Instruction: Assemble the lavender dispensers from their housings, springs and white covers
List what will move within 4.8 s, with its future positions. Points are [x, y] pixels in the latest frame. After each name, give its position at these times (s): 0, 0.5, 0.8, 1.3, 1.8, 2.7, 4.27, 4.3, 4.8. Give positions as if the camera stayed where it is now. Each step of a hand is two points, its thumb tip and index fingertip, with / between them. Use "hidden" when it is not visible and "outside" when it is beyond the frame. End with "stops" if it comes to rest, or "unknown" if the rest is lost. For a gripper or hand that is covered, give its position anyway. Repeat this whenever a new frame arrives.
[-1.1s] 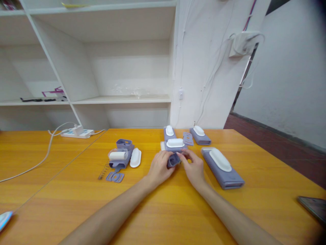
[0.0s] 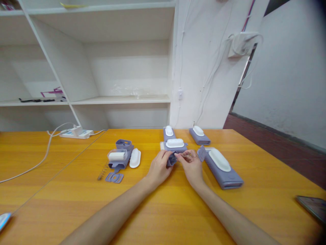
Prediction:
lavender dispenser housing with white cover: [174, 146] [174, 146] [174, 146] [174, 146] [174, 146] [174, 146] [166, 149] [166, 147] [161, 142]
lavender end cap: [172, 159] [172, 159] [171, 159] [171, 160] [171, 163] [177, 155] [196, 154] stops
spring with lavender plate attached: [198, 154] [198, 157] [197, 157] [194, 159] [191, 160] [166, 138] [181, 138] stops
left hand: [171, 164]/[174, 154] [171, 163]/[174, 153] [171, 163]/[174, 153] [171, 164]/[174, 154] [172, 166]/[174, 157] [175, 164]/[172, 150] [167, 158]/[159, 144] [166, 156]/[158, 143] [162, 152]/[151, 140]
right hand: [178, 154]/[184, 155] [177, 155]/[184, 155] [178, 154]/[184, 155] [174, 157]/[178, 156] [174, 158]/[176, 157] [176, 155]/[182, 146] [205, 149]/[204, 146] [206, 149]/[204, 146] [204, 148]/[201, 144]

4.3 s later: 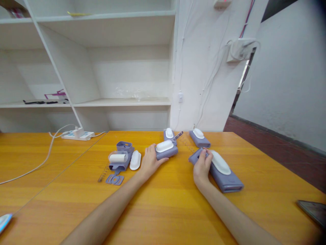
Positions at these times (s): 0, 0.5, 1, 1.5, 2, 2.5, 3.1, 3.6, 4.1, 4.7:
lavender dispenser housing with white cover: [166, 150] [162, 144] [168, 153] [170, 157] [170, 156] [171, 157] [174, 160] [176, 161] [176, 162] [172, 157]
lavender end cap: [196, 157] [196, 156] [195, 154] [192, 154] [189, 157] [189, 157] [190, 160] [190, 161] [190, 161] [185, 158]
spring with lavender plate attached: [182, 140] [182, 141] [186, 153] [185, 153] hidden hidden hidden hidden hidden hidden
left hand: [166, 159]/[158, 146] [162, 154]/[151, 142] [165, 162]/[159, 147] [166, 164]/[165, 149] [165, 163]/[165, 148] [165, 163]/[167, 149] [170, 169]/[170, 153] [171, 175]/[172, 154] [172, 175]/[172, 154] [171, 170]/[164, 147]
right hand: [206, 151]/[204, 149] [203, 150]/[201, 147] [198, 147]/[197, 143] [186, 151]/[191, 144] [183, 153]/[186, 146] [184, 152]/[187, 149] [187, 150]/[186, 153] [184, 151]/[185, 155] [187, 151]/[186, 155] [178, 161]/[184, 149]

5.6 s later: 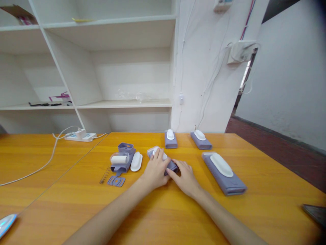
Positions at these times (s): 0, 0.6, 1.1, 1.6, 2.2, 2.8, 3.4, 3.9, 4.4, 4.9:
lavender dispenser housing with white cover: [162, 161] [147, 141] [139, 137] [138, 138] stops
lavender slotted housing: [123, 163] [123, 163] [123, 163] [123, 163] [123, 163] [128, 162] [125, 157] [166, 167] [172, 163] [161, 158]
lavender end cap: [125, 148] [125, 148] [125, 148] [125, 148] [125, 148] [125, 148] [127, 142] [168, 152] [191, 155] [193, 155]
white roller in clear holder: [119, 159] [119, 159] [119, 159] [119, 159] [119, 159] [119, 159] [117, 156] [158, 166] [185, 181] [178, 186]
left hand: [167, 173]/[171, 160] [151, 149]/[150, 142] [141, 146]/[142, 139] unknown
right hand: [169, 170]/[171, 161] [170, 169]/[170, 165] [171, 169]/[170, 166] [171, 169]/[170, 166] [172, 169]/[170, 166] [171, 170]/[170, 167] [171, 169]/[170, 166] [175, 164]/[177, 150] [188, 156]/[192, 150] [172, 174]/[175, 176]

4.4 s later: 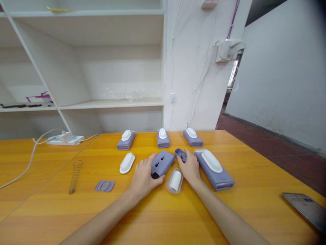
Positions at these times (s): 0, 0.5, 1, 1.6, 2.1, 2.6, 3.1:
lavender slotted housing: [162, 164] [151, 158] [150, 158] [150, 158] [152, 156] [154, 159] [154, 167]
white roller in clear holder: [175, 181] [168, 187] [167, 182] [173, 174] [176, 169] [176, 161] [173, 164]
metal coil spring: [75, 177] [75, 177] [67, 173] [88, 174] [106, 176] stops
left hand: [162, 176]/[157, 155] [148, 168]/[143, 157] [71, 176]/[67, 179] [132, 156]/[126, 157] [157, 160]/[152, 153] [149, 165]/[153, 155] [155, 177]/[155, 165]
right hand: [179, 155]/[184, 148] [162, 174]/[166, 176] [163, 172]/[169, 177] [168, 181]/[172, 172] [174, 178]/[175, 160] [178, 167]/[177, 165] [175, 166]/[172, 156]

